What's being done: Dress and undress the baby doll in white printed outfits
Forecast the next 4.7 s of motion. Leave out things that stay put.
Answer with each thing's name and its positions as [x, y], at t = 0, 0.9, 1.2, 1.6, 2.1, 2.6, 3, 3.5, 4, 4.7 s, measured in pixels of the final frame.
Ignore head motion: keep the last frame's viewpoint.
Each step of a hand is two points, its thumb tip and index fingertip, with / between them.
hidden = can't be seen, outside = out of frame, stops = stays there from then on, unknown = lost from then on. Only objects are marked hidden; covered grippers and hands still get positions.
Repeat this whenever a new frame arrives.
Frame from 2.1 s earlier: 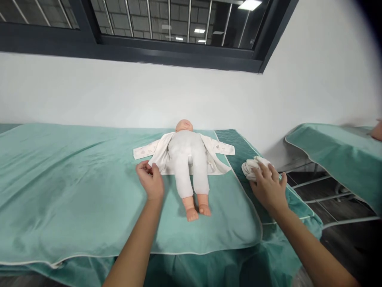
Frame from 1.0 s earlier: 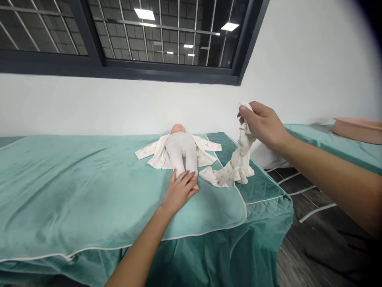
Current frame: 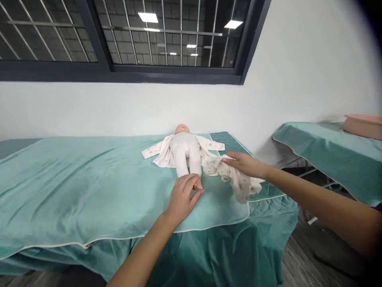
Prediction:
white printed baby pants: [236, 178] [159, 218] [158, 210] [193, 193] [182, 204] [182, 201] [189, 208] [195, 210] [195, 199] [195, 188]
left hand: [202, 192]/[202, 179] [176, 128]/[188, 129] [174, 128]/[185, 112] [193, 166]/[193, 167] [189, 194]/[195, 182] [187, 179]/[191, 177] [190, 186]/[193, 181] [202, 194]/[202, 188] [198, 178]/[198, 174] [201, 170]/[201, 160]
right hand: [223, 159]/[229, 165] [190, 174]/[167, 174] [187, 155]/[184, 157] [195, 141]/[202, 143] [196, 154]/[188, 159] [190, 170]/[185, 172] [198, 193]/[191, 193] [209, 191]/[210, 193] [205, 179]/[202, 178] [210, 169]/[206, 166]

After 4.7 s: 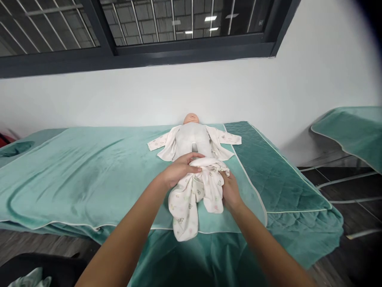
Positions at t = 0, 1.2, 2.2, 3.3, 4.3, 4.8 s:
white printed baby pants: [197, 190] [194, 167] [191, 167] [195, 166] [203, 187] [203, 185]
left hand: [204, 170]/[206, 157] [196, 144]/[196, 138] [186, 142]/[187, 146] [190, 150]/[191, 152] [187, 190]/[187, 194] [190, 179]/[197, 182]
right hand: [216, 168]/[213, 163] [211, 147]/[211, 147] [191, 153]/[189, 148] [193, 152]/[191, 151] [196, 173]/[199, 168] [195, 171]/[198, 168]

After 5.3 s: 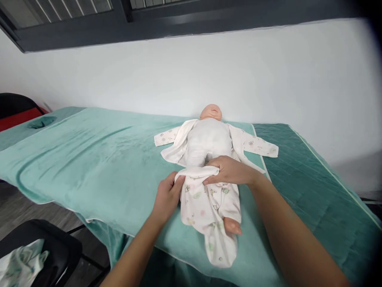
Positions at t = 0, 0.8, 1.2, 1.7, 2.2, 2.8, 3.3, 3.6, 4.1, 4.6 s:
white printed baby pants: [210, 204] [206, 189] [202, 185] [207, 183] [207, 179] [203, 186] [204, 178] [203, 180] [205, 177] [204, 176]
left hand: [184, 175]/[181, 188] [182, 178]/[177, 178] [185, 172]/[182, 174] [181, 168]/[177, 167] [178, 155]/[179, 152] [195, 166]/[198, 164] [188, 146]/[187, 147] [194, 152]/[191, 151] [190, 146]/[191, 145] [188, 140]/[187, 142]
right hand: [204, 182]/[209, 179] [207, 164]/[211, 169] [202, 170]/[203, 167] [207, 160]/[211, 163] [217, 145]/[212, 153] [205, 162]/[203, 157] [213, 147]/[212, 149] [214, 153]/[213, 149] [224, 143]/[226, 142] [221, 136]/[220, 137]

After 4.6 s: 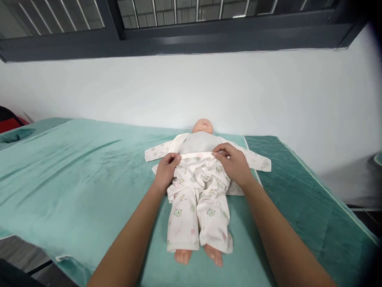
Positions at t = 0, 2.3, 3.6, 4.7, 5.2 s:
left hand: [181, 157]/[180, 159] [183, 168]/[187, 157] [183, 168]/[191, 155] [185, 161]/[192, 154] [189, 164]/[191, 154]
right hand: [215, 154]/[214, 154] [220, 167]/[224, 160] [219, 171]/[224, 161] [217, 165]/[215, 159] [216, 168]/[215, 160]

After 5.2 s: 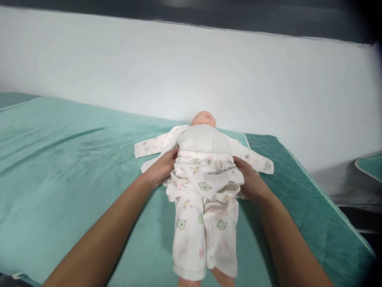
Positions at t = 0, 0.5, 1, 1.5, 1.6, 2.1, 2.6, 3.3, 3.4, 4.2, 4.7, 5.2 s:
white printed baby pants: [205, 204] [204, 203] [205, 207] [204, 207] [204, 207] [204, 207] [201, 201] [200, 197] [200, 197] [200, 191] [198, 190] [196, 191]
left hand: [190, 164]/[192, 152] [192, 164]/[194, 148] [186, 165]/[191, 156] [190, 159]/[190, 156] [191, 162]/[190, 157] [192, 162]/[188, 161] [191, 142]/[189, 144] [193, 145]/[189, 145] [191, 140]/[187, 142] [190, 131]/[187, 135] [187, 131]/[185, 134] [202, 125]/[205, 125]
right hand: [221, 170]/[219, 160] [221, 168]/[217, 155] [222, 171]/[218, 160] [227, 169]/[222, 167] [226, 169]/[224, 168] [232, 159]/[229, 159] [216, 159]/[224, 163] [215, 138]/[217, 143] [215, 137]/[216, 143] [216, 136]/[216, 142] [216, 137]/[216, 141] [226, 145]/[227, 153]

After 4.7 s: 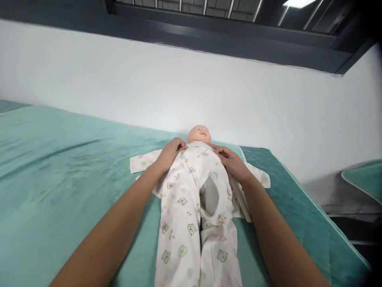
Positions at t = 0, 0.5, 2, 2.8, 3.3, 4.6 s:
white printed baby pants: [198, 210] [197, 212] [197, 218] [197, 216] [200, 220] [208, 216]
left hand: [186, 146]/[185, 149] [202, 142]/[204, 141] [220, 153]/[214, 152] [174, 160]/[175, 161] [177, 174]/[182, 166] [188, 181]/[192, 168]
right hand: [215, 153]/[216, 157] [226, 162]/[227, 170] [225, 163]/[223, 169] [223, 168]/[219, 168] [224, 165]/[224, 169] [220, 171]/[219, 165]

